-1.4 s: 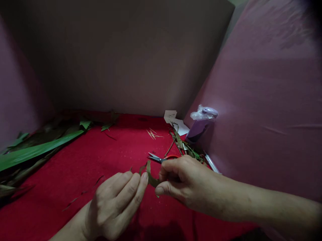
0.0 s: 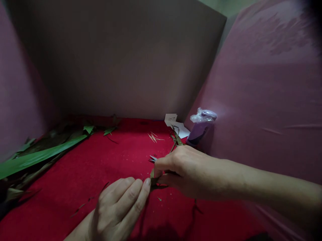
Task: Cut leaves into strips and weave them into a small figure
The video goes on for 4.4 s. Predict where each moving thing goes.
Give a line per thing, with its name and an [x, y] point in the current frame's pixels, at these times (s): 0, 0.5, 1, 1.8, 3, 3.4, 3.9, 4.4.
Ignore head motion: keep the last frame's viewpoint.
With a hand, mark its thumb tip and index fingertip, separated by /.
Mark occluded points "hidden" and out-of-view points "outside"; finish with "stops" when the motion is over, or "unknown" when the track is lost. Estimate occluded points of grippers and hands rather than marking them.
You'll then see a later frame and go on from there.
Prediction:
partly woven leaf strip figure: [153, 181] [155, 193] [155, 195] [158, 189] [155, 187] [157, 188] [158, 185] [158, 182]
left hand: [133, 202]/[149, 186] [132, 199]/[147, 190] [133, 201]/[148, 193] [137, 196]/[150, 191] [140, 191]/[149, 185] [142, 191]/[151, 186] [142, 191]/[151, 186] [142, 188]/[149, 183]
right hand: [164, 177]/[161, 184] [164, 183]/[165, 189] [163, 189]/[172, 195] [175, 173]/[172, 180] [177, 183]/[174, 182] [178, 186]/[177, 187] [186, 183]/[175, 175] [180, 187]/[169, 170]

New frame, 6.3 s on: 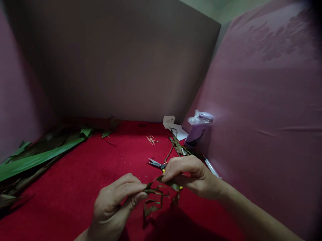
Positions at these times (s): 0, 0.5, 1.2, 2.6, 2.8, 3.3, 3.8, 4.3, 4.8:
partly woven leaf strip figure: [154, 189] [157, 194] [157, 197] [157, 193] [157, 192] [157, 196] [158, 195] [157, 193] [156, 193]
left hand: [142, 195]/[150, 192] [147, 198]/[151, 198] [150, 201]/[155, 202] [150, 195]/[149, 200] [151, 195]/[150, 200] [152, 197]/[152, 202] [152, 195]/[152, 203] [149, 191]/[152, 195] [151, 192]/[151, 197]
right hand: [173, 180]/[163, 182] [169, 189]/[163, 193] [169, 184]/[166, 186] [190, 202]/[177, 204] [186, 201]/[175, 191] [172, 192]/[167, 178] [167, 179]/[164, 177] [172, 179]/[162, 173] [174, 179]/[163, 174]

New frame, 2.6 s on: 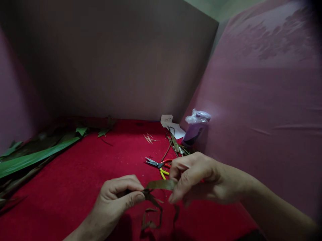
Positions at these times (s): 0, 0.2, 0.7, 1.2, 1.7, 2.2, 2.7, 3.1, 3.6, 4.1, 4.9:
left hand: [145, 195]/[144, 200] [146, 196]/[145, 201] [147, 197]/[147, 203] [147, 195]/[148, 203] [145, 191]/[148, 195] [146, 192]/[147, 198] [148, 194]/[146, 202] [148, 194]/[147, 201] [146, 193]/[144, 201] [149, 195]/[148, 202] [146, 189]/[146, 194]
right hand: [185, 202]/[171, 205] [181, 201]/[170, 191] [167, 192]/[162, 178] [163, 179]/[160, 177] [168, 179]/[158, 173] [170, 178]/[159, 174] [171, 178]/[160, 172] [176, 184]/[169, 181] [168, 182]/[164, 182] [167, 182]/[160, 173] [170, 178]/[168, 181]

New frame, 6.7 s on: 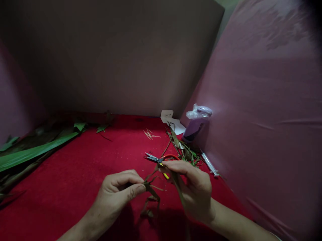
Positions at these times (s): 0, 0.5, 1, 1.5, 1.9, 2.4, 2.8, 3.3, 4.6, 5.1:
partly woven leaf strip figure: [150, 185] [153, 190] [149, 181] [147, 178] [146, 177] [148, 180] [148, 176] [147, 176] [147, 181] [148, 186]
left hand: [146, 186]/[146, 191] [149, 190]/[152, 197] [143, 179]/[146, 183] [142, 178]/[145, 180] [142, 176]/[145, 178] [143, 179]/[144, 183] [141, 178]/[142, 182] [141, 178]/[142, 182] [144, 182]/[142, 187] [147, 189]/[145, 196]
right hand: [171, 174]/[167, 168] [166, 166]/[162, 171] [167, 173]/[161, 173] [159, 173]/[158, 174] [160, 172]/[154, 176] [163, 166]/[157, 167] [151, 183]/[152, 178] [148, 183]/[156, 186] [170, 172]/[153, 172] [171, 176]/[151, 182]

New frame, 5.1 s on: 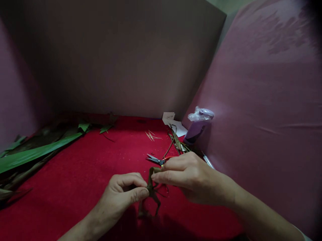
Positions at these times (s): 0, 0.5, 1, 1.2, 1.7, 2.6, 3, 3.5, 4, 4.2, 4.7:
partly woven leaf strip figure: [151, 186] [154, 192] [155, 189] [154, 187] [151, 182] [147, 174] [145, 172] [145, 169] [146, 171] [149, 179] [153, 188]
left hand: [150, 189]/[148, 196] [151, 197]/[151, 202] [152, 192]/[151, 200] [151, 188]/[150, 196] [147, 181]/[148, 186] [143, 174]/[144, 176] [141, 172]/[142, 174] [140, 172]/[141, 176] [142, 174]/[143, 178] [144, 180]/[146, 183] [145, 192]/[156, 189]
right hand: [174, 177]/[154, 183] [176, 178]/[165, 186] [166, 173]/[166, 177] [162, 170]/[164, 175] [160, 166]/[166, 172] [157, 171]/[159, 171] [157, 173]/[153, 173] [142, 177]/[142, 176] [141, 176]/[142, 178] [146, 177]/[143, 178] [153, 175]/[146, 173]

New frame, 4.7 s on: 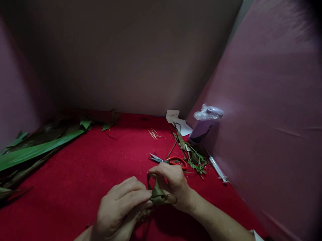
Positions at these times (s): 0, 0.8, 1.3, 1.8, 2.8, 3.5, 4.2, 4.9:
partly woven leaf strip figure: [157, 194] [157, 193] [155, 193] [156, 195] [156, 202] [158, 205] [154, 189] [151, 181]
left hand: [148, 199]/[161, 198] [147, 199]/[159, 195] [146, 196]/[155, 193] [144, 193]/[154, 195] [144, 196]/[154, 205] [146, 203]/[154, 204] [146, 192]/[152, 187] [152, 180]/[149, 182]
right hand: [156, 177]/[149, 176] [161, 191]/[158, 190] [162, 198]/[160, 195] [163, 196]/[159, 196] [166, 199]/[161, 198] [166, 201]/[157, 198] [163, 193]/[161, 196] [156, 181]/[159, 194]

